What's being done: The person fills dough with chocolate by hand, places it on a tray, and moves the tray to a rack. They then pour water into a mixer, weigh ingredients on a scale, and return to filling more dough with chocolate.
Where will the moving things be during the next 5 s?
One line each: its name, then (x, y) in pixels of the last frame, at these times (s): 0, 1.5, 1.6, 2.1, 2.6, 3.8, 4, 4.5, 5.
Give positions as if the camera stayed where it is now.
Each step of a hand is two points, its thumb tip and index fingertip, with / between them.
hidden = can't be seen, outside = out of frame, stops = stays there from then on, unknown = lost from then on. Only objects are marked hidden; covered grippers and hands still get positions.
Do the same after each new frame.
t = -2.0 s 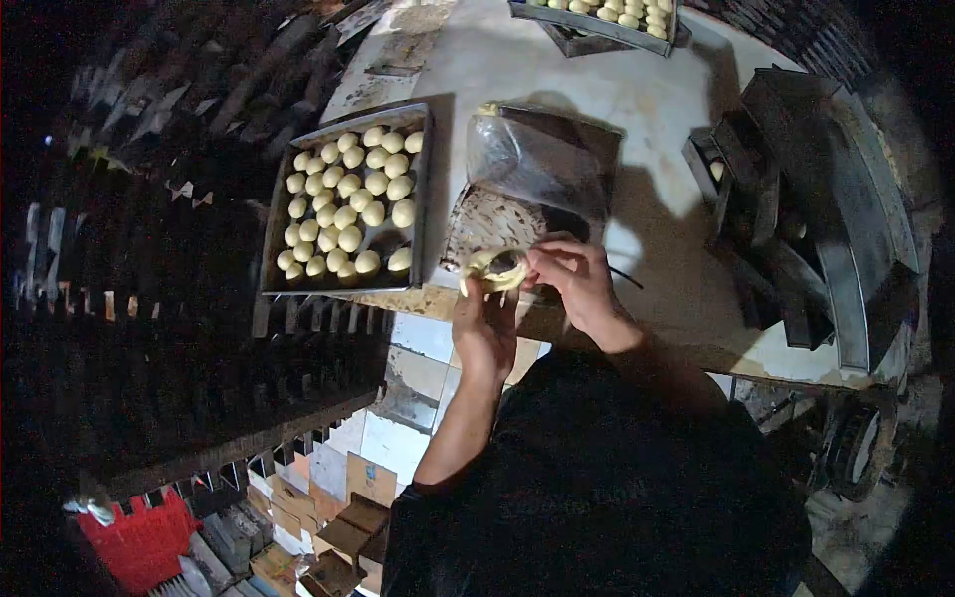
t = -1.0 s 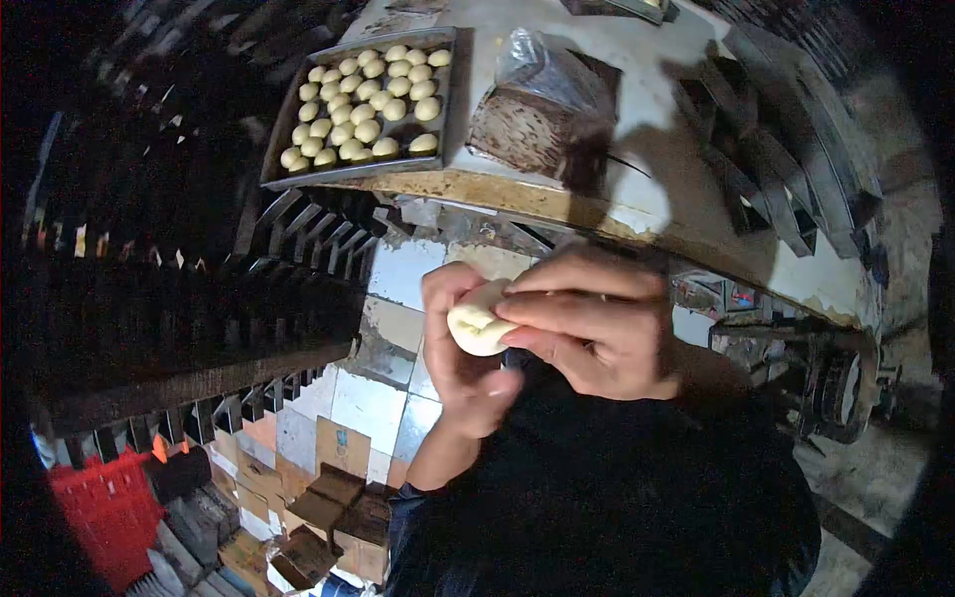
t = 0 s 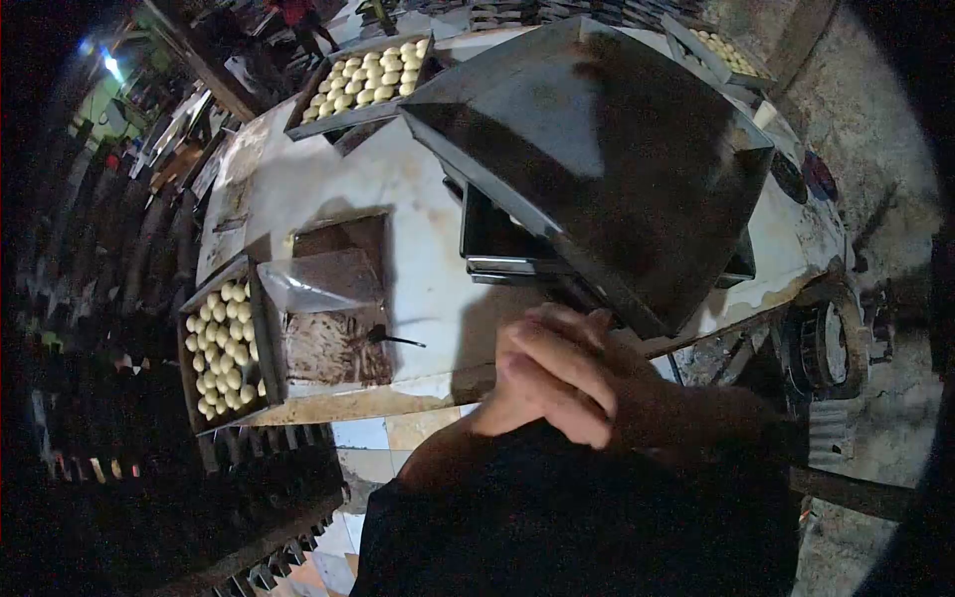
pale dough ball: (261, 388) (353, 391) (359, 379) (363, 436) (364, 488) (342, 364) (326, 368) (263, 420) (277, 557)
black spoon: (397, 339) (397, 339) (397, 339) (397, 339) (397, 339) (341, 350) (378, 331) (394, 338) (394, 338)
left hand: (570, 336)/(561, 336) (304, 420)/(253, 386) (318, 429)/(272, 385) (334, 482)/(340, 461) (314, 506)/(330, 498) (299, 370)/(313, 358) (284, 374)/(300, 362) (254, 455)/(230, 429) (282, 567)/(246, 557)
right hand: (553, 394)/(520, 360) (314, 414)/(310, 396) (322, 418)/(304, 393) (323, 459)/(326, 448) (345, 413)/(349, 402) (352, 346)/(341, 341) (388, 339)/(380, 331) (241, 446)/(232, 430) (270, 577)/(256, 566)

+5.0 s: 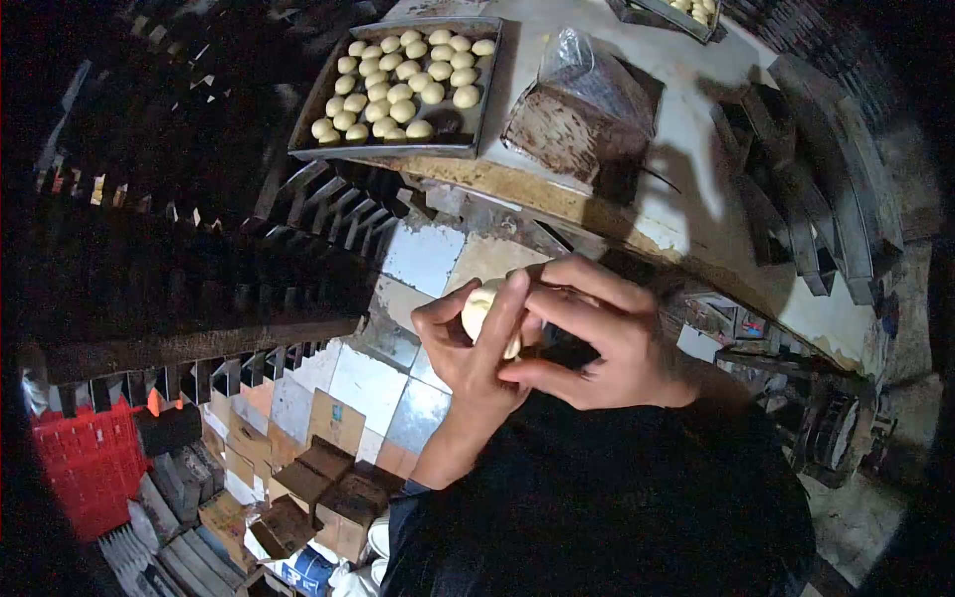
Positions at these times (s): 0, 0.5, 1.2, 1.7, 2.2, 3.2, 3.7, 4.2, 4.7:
pale dough ball: (489, 315) (606, 314) hidden hidden hidden (852, 169) stops
pale dough ball: (419, 130) (419, 130) (419, 130) (419, 130) (419, 130) (655, 218) (539, 254) (558, 270) (525, 210)
black spoon: (652, 173) (652, 173) (652, 173) (652, 173) (652, 173) (652, 173) (652, 173) (650, 172) (652, 141)
left hand: (544, 326)/(501, 274) (676, 339)/(648, 265) (842, 246)/(838, 240) (865, 228)/(858, 176) (522, 117)/(516, 109) (759, 189)/(739, 152) (635, 243)/(635, 234) (563, 242)/(584, 242) (567, 140)/(576, 141)
right hand: (528, 337)/(528, 300) (681, 332)/(697, 300) (860, 257)/(873, 226) (856, 177)/(858, 157) (891, 187)/(893, 167) (776, 190)/(775, 152) (660, 202)/(643, 197) (658, 189)/(665, 172) (670, 161)/(666, 150)

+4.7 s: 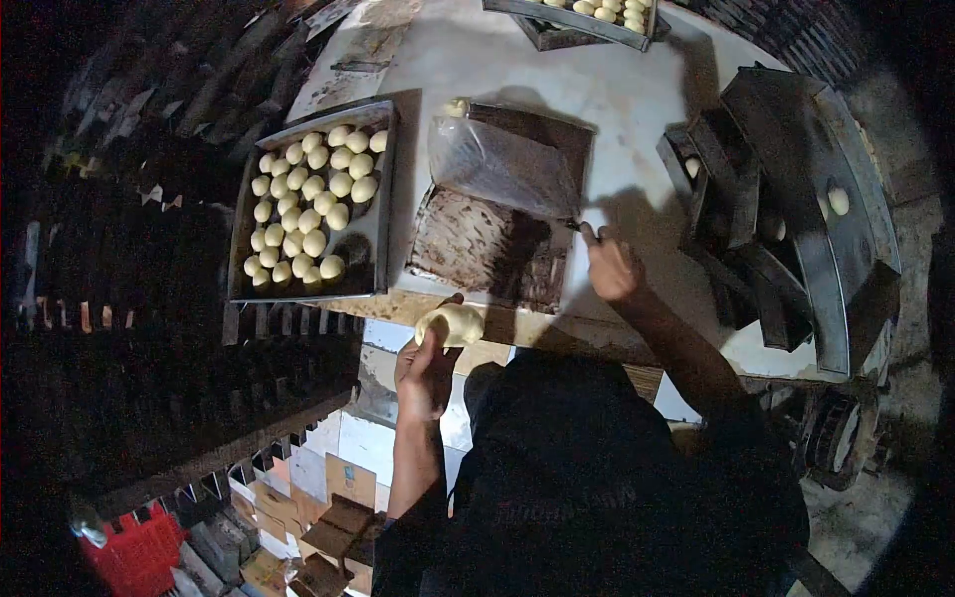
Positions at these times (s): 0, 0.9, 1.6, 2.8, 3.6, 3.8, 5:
pale dough ball: (451, 325) (507, 271) (441, 297) (518, 512) (796, 402) (806, 384) (841, 281)
pale dough ball: (331, 267) (331, 267) (331, 267) (331, 267) (331, 267) (331, 267) (487, 265)
black spoon: (576, 225) (538, 256) (582, 271) stops
left hand: (429, 332)/(450, 312) (479, 253)/(504, 249) (472, 345)/(421, 302) (545, 588)/(545, 551) (823, 416)/(840, 378) (832, 401)/(850, 351) (491, 297)/(473, 257)
right hand: (596, 253)/(592, 236) (560, 261)/(545, 243) (440, 340)/(444, 308) (557, 564)/(563, 558) (838, 415)/(849, 393) (859, 322)/(864, 296) (626, 327)/(620, 302)

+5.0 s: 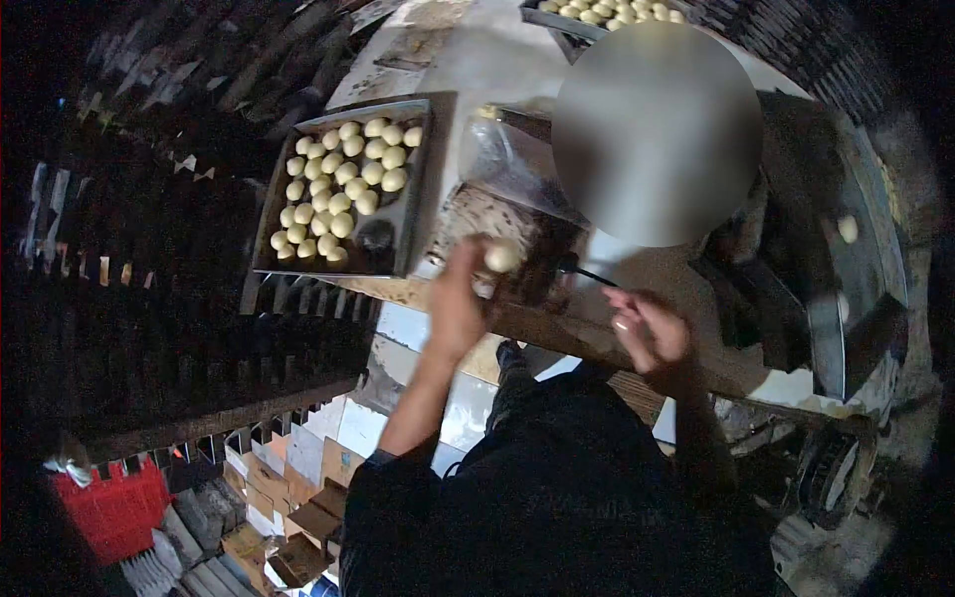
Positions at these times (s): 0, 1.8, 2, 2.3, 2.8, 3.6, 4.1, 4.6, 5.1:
pale dough ball: (501, 255) (457, 297) (468, 271) (497, 246) (501, 258) (372, 449) (421, 521) (763, 429) (855, 362)
black spoon: (588, 275) (595, 240) (571, 245) (558, 241) (559, 262) (590, 276) stops
left hand: (502, 285)/(489, 245) (439, 304)/(454, 296) (444, 267)/(458, 250) (480, 243)/(489, 239) (477, 260)/(494, 253) (404, 481)/(359, 421) (475, 518)/(427, 498) (747, 484)/(740, 435) (874, 355)/(861, 343)
right hand: (625, 324)/(622, 300) (590, 271)/(592, 251) (575, 260)/(571, 264) (575, 242)/(566, 244) (579, 282)/(572, 257) (386, 475)/(390, 464) (446, 545)/(440, 525) (741, 464)/(772, 432) (851, 379)/(863, 359)

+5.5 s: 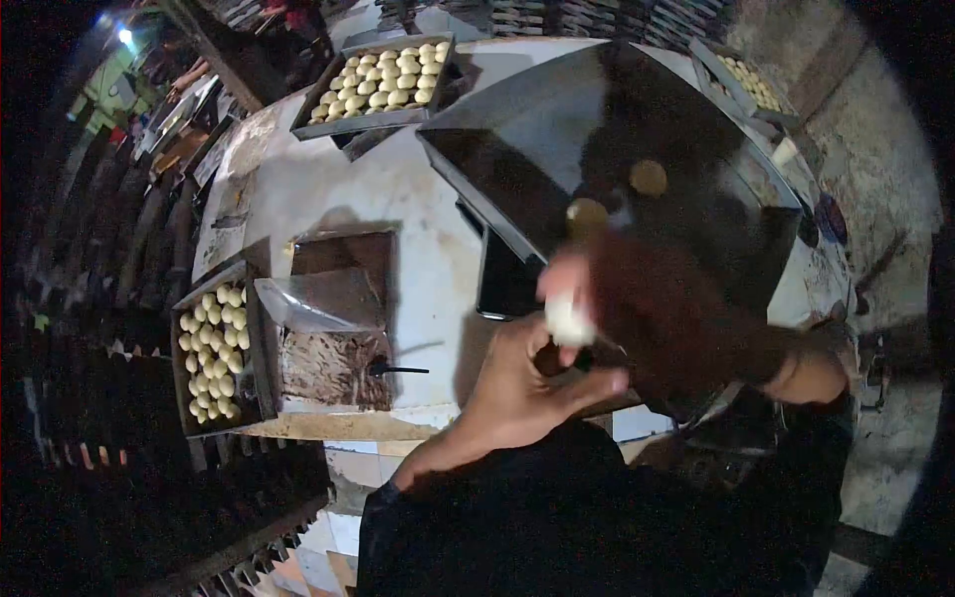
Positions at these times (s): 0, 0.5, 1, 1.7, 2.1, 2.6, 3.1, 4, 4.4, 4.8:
pale dough ball: (567, 318) hidden hidden (519, 160) stops
pale dough ball: (228, 407) (224, 407) (219, 406) (370, 427) (329, 518) (332, 518) (291, 450) (322, 388) (296, 419) (273, 485)
black spoon: (398, 369) (398, 369) (398, 369) (398, 369) (398, 369) (398, 369) (361, 338) (352, 375) (375, 380) (395, 385)
left hand: (608, 375)/(592, 299) (352, 418)/(337, 396) (228, 412)/(219, 416) (386, 447)/(364, 412) (329, 543)/(323, 507) (300, 521)/(320, 508) (273, 457)/(287, 441) (296, 392)/(312, 381) (266, 427)/(280, 408) (280, 500)/(257, 477)
right hand: (569, 313)/(542, 264) (514, 195)/(497, 174) (343, 413)/(329, 404) (393, 481)/(367, 439) (320, 522)/(320, 500) (331, 456)/(334, 443) (370, 366)/(354, 341) (369, 385)/(354, 373) (321, 411)/(317, 399) (274, 499)/(272, 489)

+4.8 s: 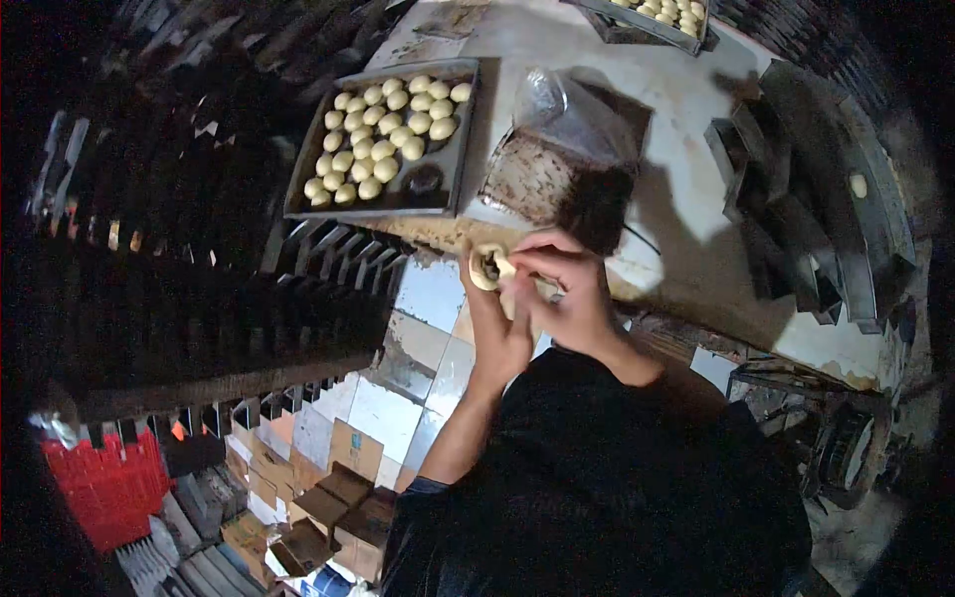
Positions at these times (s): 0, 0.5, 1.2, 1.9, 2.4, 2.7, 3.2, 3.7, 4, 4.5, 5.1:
pale dough ball: (491, 266) (452, 424) (713, 380) (844, 355) (869, 275) (875, 240) stops
pale dough ball: (412, 148) (412, 148) hidden hidden hidden hidden (419, 143) (740, 218) (762, 274) (545, 352) (522, 268)
black spoon: (636, 236) (636, 236) (636, 236) (636, 236) (636, 236) (636, 236) (636, 236) (636, 236) (636, 236) (636, 236) (617, 178)
left hand: (517, 282)/(477, 245) (436, 495)/(426, 439) (778, 433)/(772, 394) (893, 331)/(892, 319) (880, 313)/(885, 269) (648, 223)/(645, 204) (440, 135)/(421, 132) (779, 244)/(741, 167) (798, 286)/(769, 233) (560, 360)/(575, 347) (510, 256)/(531, 244)
right hand: (520, 274)/(521, 259) (451, 466)/(452, 441) (780, 410)/(802, 382) (901, 350)/(911, 328) (874, 256)/(875, 228) (915, 252)/(920, 227) (812, 232)/(812, 221) (766, 228)/(769, 196) (794, 271)/(790, 248) (578, 328)/(560, 314) (624, 204)/(618, 179)

